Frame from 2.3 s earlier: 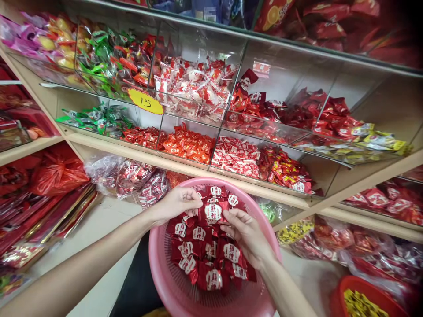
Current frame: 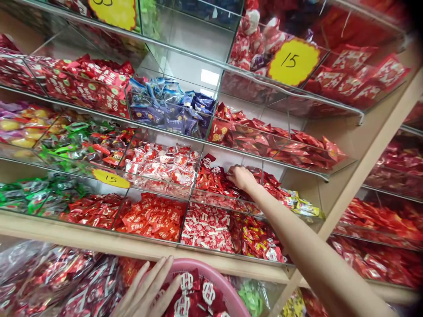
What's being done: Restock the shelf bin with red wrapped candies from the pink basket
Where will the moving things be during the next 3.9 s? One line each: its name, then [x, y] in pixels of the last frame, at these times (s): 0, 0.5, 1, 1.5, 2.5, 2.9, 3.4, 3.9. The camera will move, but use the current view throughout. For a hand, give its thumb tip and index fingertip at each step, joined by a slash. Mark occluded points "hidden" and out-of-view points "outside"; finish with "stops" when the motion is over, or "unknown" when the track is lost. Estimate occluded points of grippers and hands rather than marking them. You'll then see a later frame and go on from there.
red wrapped candy with white label: [229, 176] [232, 172] [185, 277] [173, 309] outside outside outside outside
left hand: outside/[181, 280] outside/[180, 280] [173, 259]/[186, 261] [178, 294]/[186, 279] [165, 303]/[165, 309] [165, 308]/[167, 315] outside/[173, 305] outside/[204, 313]
right hand: [229, 177]/[228, 174] [236, 169]/[232, 169] [211, 313]/[195, 297] [187, 286]/[181, 289] [189, 309]/[192, 305] [195, 314]/outside [199, 310]/outside outside

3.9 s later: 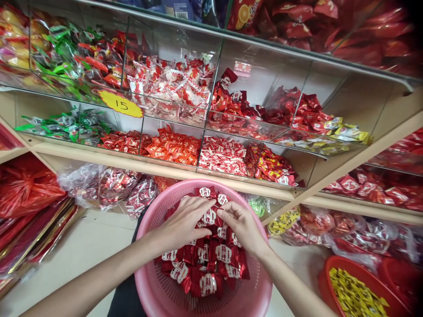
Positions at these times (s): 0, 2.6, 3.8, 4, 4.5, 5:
red wrapped candy with white label: hidden [266, 96] [210, 205] [211, 206] [212, 209] [208, 211]
left hand: [209, 230]/[216, 204] [192, 217]/[196, 218] [201, 200]/[200, 201] [200, 200]/[197, 207] [197, 201]/[195, 210] [194, 204]/[193, 210]
right hand: [220, 211]/[220, 215] [273, 98]/[273, 107] [225, 202]/[224, 205] [226, 203]/[226, 209] [227, 206]/[226, 212] [221, 217]/[222, 216]

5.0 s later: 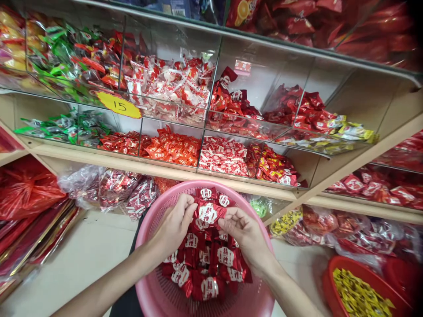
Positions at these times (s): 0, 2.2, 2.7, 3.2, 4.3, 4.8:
red wrapped candy with white label: hidden hidden [253, 105] [258, 118] [215, 210] [213, 207]
right hand: [222, 220]/[223, 219] [249, 112]/[249, 104] [250, 109]/[251, 106] [275, 116]/[271, 108] [230, 205]/[222, 208] [224, 215]/[218, 211]

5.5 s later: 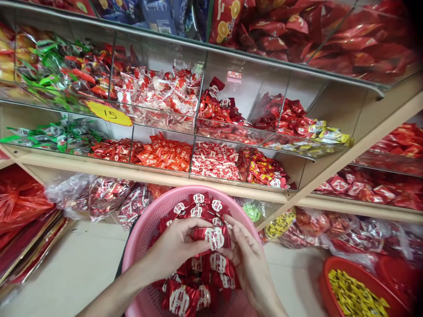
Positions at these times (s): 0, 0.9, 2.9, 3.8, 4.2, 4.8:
red wrapped candy with white label: [213, 237] [197, 227] hidden hidden hidden hidden
red wrapped candy with white label: hidden hidden hidden [243, 113] [248, 105] [217, 187]
left hand: [212, 244]/[217, 229] [204, 217]/[200, 208] [232, 93]/[227, 100] [194, 116]/[207, 99] [213, 105]/[210, 120] [212, 187]/[215, 189]
right hand: [232, 229]/[227, 214] [251, 235]/[246, 231] [298, 193]/[297, 178] [241, 117]/[237, 116] [258, 103]/[248, 92] [234, 182]/[224, 180]

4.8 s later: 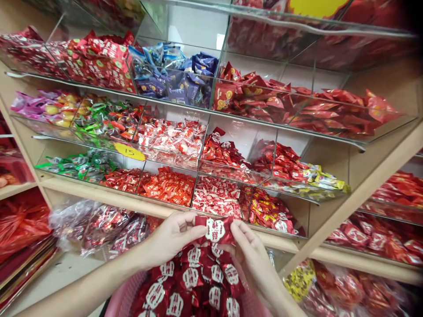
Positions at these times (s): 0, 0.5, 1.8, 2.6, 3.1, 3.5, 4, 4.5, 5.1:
red wrapped candy with white label: [215, 230] [210, 251] outside hidden hidden hidden hidden hidden hidden
red wrapped candy with white label: hidden hidden hidden hidden hidden [246, 161] [225, 188] [186, 237] [188, 246]
left hand: [209, 229]/[213, 232] [202, 254]/[190, 260] [172, 246]/[175, 245] [155, 252]/[162, 248] unknown
right hand: [232, 226]/[223, 222] [224, 242]/[223, 249] outside [244, 160]/[242, 160] [238, 165]/[241, 162] [249, 157]/[247, 154] [225, 201]/[215, 186] [197, 257]/[195, 247] [187, 268]/[191, 282]

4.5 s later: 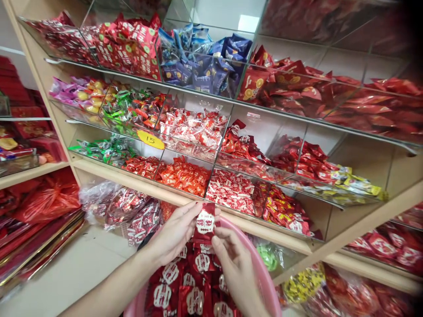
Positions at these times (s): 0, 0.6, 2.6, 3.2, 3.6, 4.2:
red wrapped candy with white label: [205, 223] [206, 231] hidden hidden hidden hidden
red wrapped candy with white label: hidden hidden hidden hidden [266, 149] [237, 185]
left hand: [205, 205]/[213, 205] [214, 216]/[216, 221] [229, 278]/[231, 279] [223, 262]/[227, 266] unknown
right hand: [215, 242]/[212, 233] [205, 250]/[208, 263] [277, 219]/[269, 212] [264, 155]/[264, 151] [270, 145]/[269, 145] [251, 185]/[247, 190]

